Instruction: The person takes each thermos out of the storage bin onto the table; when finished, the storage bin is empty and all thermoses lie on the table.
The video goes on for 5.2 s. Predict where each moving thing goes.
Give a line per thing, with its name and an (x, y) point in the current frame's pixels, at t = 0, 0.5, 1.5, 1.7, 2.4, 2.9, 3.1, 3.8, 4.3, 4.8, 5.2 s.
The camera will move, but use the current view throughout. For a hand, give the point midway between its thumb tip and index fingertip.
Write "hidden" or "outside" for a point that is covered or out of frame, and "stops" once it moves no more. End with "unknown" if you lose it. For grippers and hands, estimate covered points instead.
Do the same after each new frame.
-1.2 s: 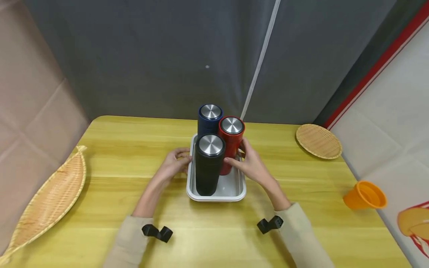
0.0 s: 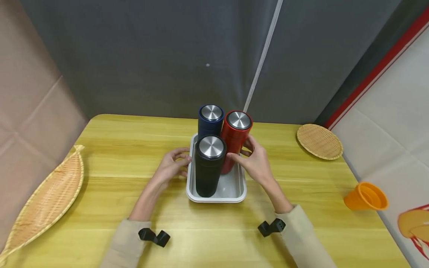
red thermos: (234, 141) (238, 133) (263, 119) (271, 119) (260, 136) stops
right hand: (233, 144) (238, 135) (262, 119) (269, 120) (261, 136) (259, 136) (258, 136) (260, 137) (264, 141) (265, 148) (237, 163)

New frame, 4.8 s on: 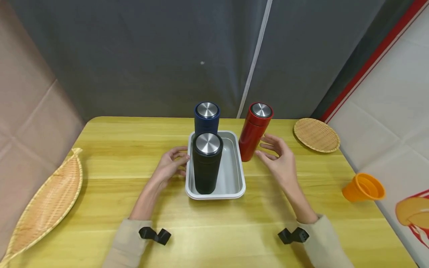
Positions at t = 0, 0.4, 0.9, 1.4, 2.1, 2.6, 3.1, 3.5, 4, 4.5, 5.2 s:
black thermos: (206, 163) (206, 163) (206, 163) (207, 164) (213, 157) (221, 149) (236, 134) (249, 131) (264, 132) (273, 137) (280, 137)
right hand: (261, 144) (234, 159) (210, 166) (205, 165) (212, 158) (219, 150) (234, 136) (248, 132) (264, 133) (273, 138) (282, 136)

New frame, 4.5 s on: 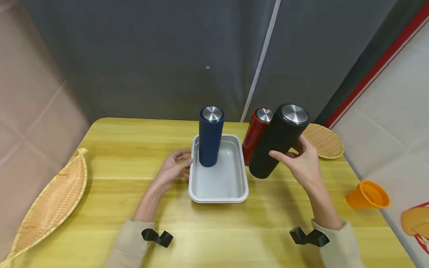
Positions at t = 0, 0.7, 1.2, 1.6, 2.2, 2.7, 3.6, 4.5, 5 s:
black thermos: (278, 141) (285, 142) (283, 138) (281, 137) stops
right hand: (277, 142) (286, 140) (284, 137) (283, 137) (283, 136) (282, 136) (293, 139) (244, 140) (219, 132)

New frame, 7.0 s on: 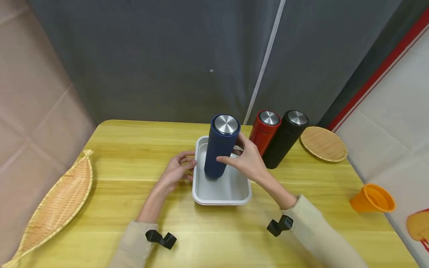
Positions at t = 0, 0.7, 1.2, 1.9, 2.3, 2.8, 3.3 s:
blue thermos: (221, 147) (250, 141) (282, 140) (311, 145) (312, 142) (307, 139) (307, 139)
right hand: (221, 144) (252, 138) (285, 137) (314, 143) (316, 140) (312, 137) (311, 136)

